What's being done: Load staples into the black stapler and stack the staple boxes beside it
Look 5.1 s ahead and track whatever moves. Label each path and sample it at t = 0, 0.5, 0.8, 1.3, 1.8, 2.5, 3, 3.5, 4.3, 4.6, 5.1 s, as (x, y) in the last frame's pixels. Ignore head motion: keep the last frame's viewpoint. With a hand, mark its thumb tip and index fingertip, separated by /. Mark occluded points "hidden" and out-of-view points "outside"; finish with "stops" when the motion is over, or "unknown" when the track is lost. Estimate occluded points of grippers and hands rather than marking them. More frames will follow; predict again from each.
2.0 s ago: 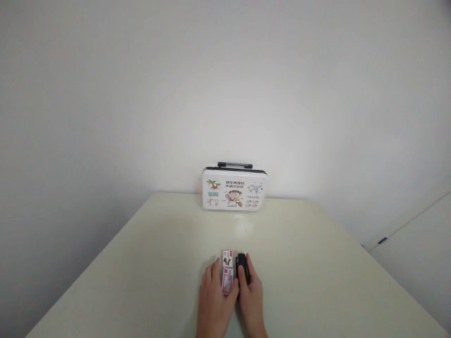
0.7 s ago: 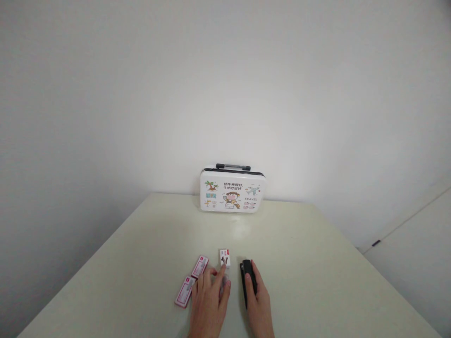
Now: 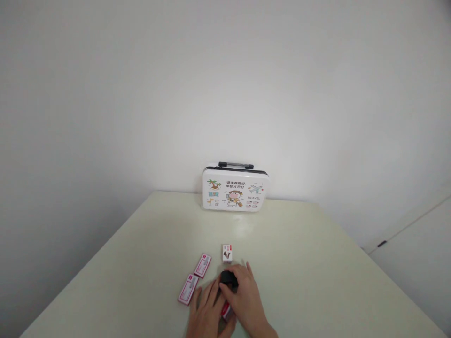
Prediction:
black stapler: (229, 280) (246, 280) (246, 280) (246, 280) (246, 285) (247, 286) (247, 286) (246, 284) (233, 281) (234, 281) (238, 261)
pink and white staple box: (203, 266) (203, 266) (203, 266) (203, 266) (203, 266) (203, 266) (203, 266) (203, 266) (203, 266) (202, 266) (213, 260)
red and white sliding staple box: (227, 309) (230, 306) (230, 309) (226, 307) (224, 307) (224, 307) (236, 306) (236, 305) (211, 305) (198, 294) (219, 281)
left hand: (228, 315)/(231, 287) (219, 323)/(225, 304) (223, 322)/(226, 304) (221, 319)/(224, 299) (219, 320)/(224, 298) (221, 319)/(224, 299) (219, 307)/(216, 315) (233, 318)/(228, 287) (206, 311)/(201, 301) (200, 293)/(196, 271) (221, 281)/(216, 255)
right hand: (224, 285)/(224, 273) (278, 276)/(269, 282) (239, 301)/(243, 317) (230, 287)/(229, 285) (228, 286)/(227, 289) (234, 310)/(227, 310) (247, 309)/(249, 316) (264, 286)/(261, 275) (237, 286)/(234, 280) (239, 285)/(237, 278) (236, 253)/(239, 250)

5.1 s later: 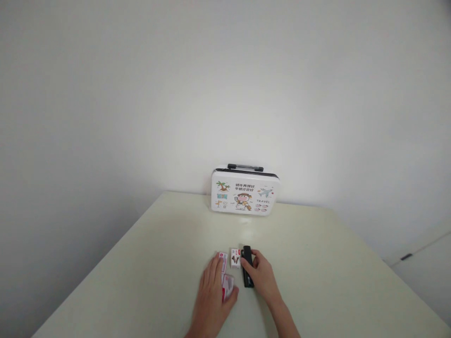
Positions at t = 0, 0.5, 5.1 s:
black stapler: (247, 267) (234, 297) (181, 273)
pink and white staple box: (222, 264) (215, 273) (165, 259)
red and white sliding staple box: (228, 286) (223, 304) (168, 282)
small white box with a dark picture: (235, 257) (225, 276) (175, 258)
left hand: (230, 286)/(225, 259) (222, 298)/(223, 275) (222, 315)/(224, 286)
right hand: (245, 258)/(248, 255) (233, 290)/(233, 282) (259, 310)/(254, 315)

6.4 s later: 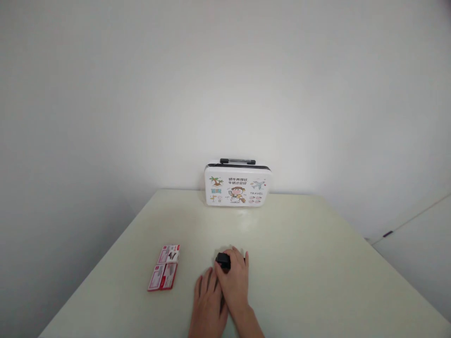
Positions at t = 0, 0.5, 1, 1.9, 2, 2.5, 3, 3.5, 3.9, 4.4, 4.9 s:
black stapler: (227, 260) (236, 256) (236, 256) (236, 256) (236, 256) (236, 256) (236, 256) (236, 256) (244, 267) (245, 267) (237, 271)
red and white sliding staple box: (168, 276) (168, 276) (185, 285) (227, 289) (226, 289) (226, 289) (242, 284) (229, 292) stops
silver strip of staples: hidden hidden hidden hidden hidden hidden hidden (242, 286) (225, 273) (224, 273) hidden
left hand: (224, 296)/(227, 272) (215, 285)/(220, 264) (184, 292)/(186, 275) (228, 298)/(229, 276) (227, 298)/(229, 277) (227, 299)/(228, 277) (227, 290)/(227, 278) (217, 270)/(216, 259) (226, 282)/(226, 271) stops
right hand: (220, 264)/(221, 254) (266, 251)/(258, 248) (258, 289)/(254, 285) (238, 284)/(234, 288) (237, 284)/(233, 287) (237, 285)/(232, 287) (256, 291)/(248, 275) (242, 290)/(238, 289) (229, 273)/(226, 274) (231, 274)/(232, 277) (248, 266)/(248, 262)

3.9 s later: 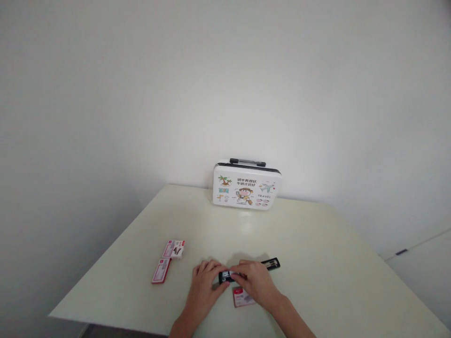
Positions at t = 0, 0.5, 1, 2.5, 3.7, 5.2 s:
black stapler: (248, 270) (249, 271) (241, 274) (242, 278) stops
pink and white staple box: (161, 270) (161, 270) (161, 270) (163, 270) (232, 285) hidden
small white box with a dark picture: (178, 249) (178, 249) (178, 249) (178, 249) (178, 249) (198, 249)
left hand: (229, 284)/(230, 273) (229, 284)/(229, 273) (230, 286)/(230, 274) (182, 274)/(177, 263) (182, 246)/(188, 235) (196, 243)/(197, 245)
right hand: (233, 275)/(230, 276) (235, 277)/(236, 279) (253, 270)/(253, 266) (244, 275)/(242, 270) (244, 276)/(242, 271) (242, 315)/(245, 275)

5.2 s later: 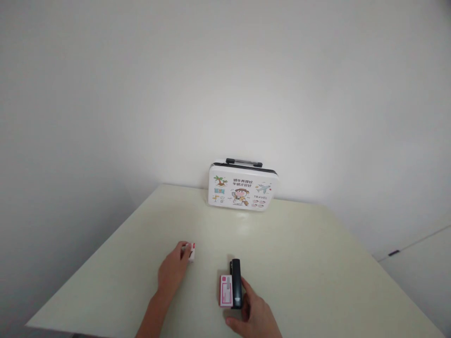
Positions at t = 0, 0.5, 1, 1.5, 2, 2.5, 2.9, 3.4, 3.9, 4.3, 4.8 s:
black stapler: (236, 284) (235, 283) (276, 277) (302, 270) stops
pink and white staple box: (226, 290) (225, 292) (272, 285) (296, 276) stops
small white box with a dark picture: (190, 252) (226, 266) (263, 260) (286, 255) stops
left hand: (189, 245)/(190, 248) (223, 261)/(226, 262) (265, 258)/(254, 248) (270, 256)/(262, 250) (218, 292)/(221, 269) stops
right hand: (234, 321)/(239, 278) (229, 311)/(231, 277) (272, 301)/(268, 284) (316, 288)/(319, 266) (233, 291)/(236, 268) (230, 294)/(232, 270) (229, 295)/(232, 270) stops

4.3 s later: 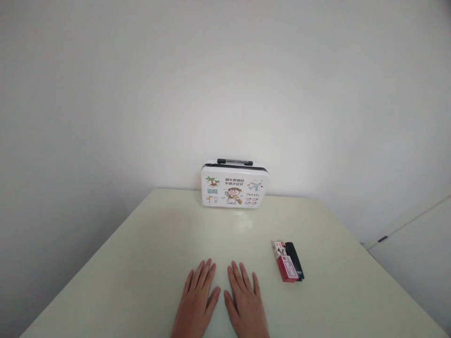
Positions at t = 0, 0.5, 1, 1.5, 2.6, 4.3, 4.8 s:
black stapler: (295, 261) (295, 261) (295, 261) (269, 263) (247, 272) (240, 269) (240, 269)
pink and white staple box: (289, 267) (289, 267) (289, 267) (262, 270) (194, 257) stops
pink and white staple box: hidden hidden hidden hidden (182, 265) hidden (167, 282)
red and white sliding staple box: hidden hidden hidden hidden (210, 278) (189, 277) (230, 295)
small white box with a dark picture: (279, 249) (279, 249) (279, 249) (256, 251) (211, 240) stops
left hand: (216, 289)/(217, 266) (216, 289)/(217, 266) (215, 289)/(217, 266) (216, 287)/(217, 265) (186, 265)/(183, 255) (187, 290)/(194, 271) (221, 309)/(223, 292)
right hand: (227, 292)/(229, 268) (227, 293)/(228, 268) (297, 246)/(298, 235) (267, 256)/(270, 243) (248, 268)/(253, 253) (270, 282)/(265, 282) (237, 288)/(242, 299)

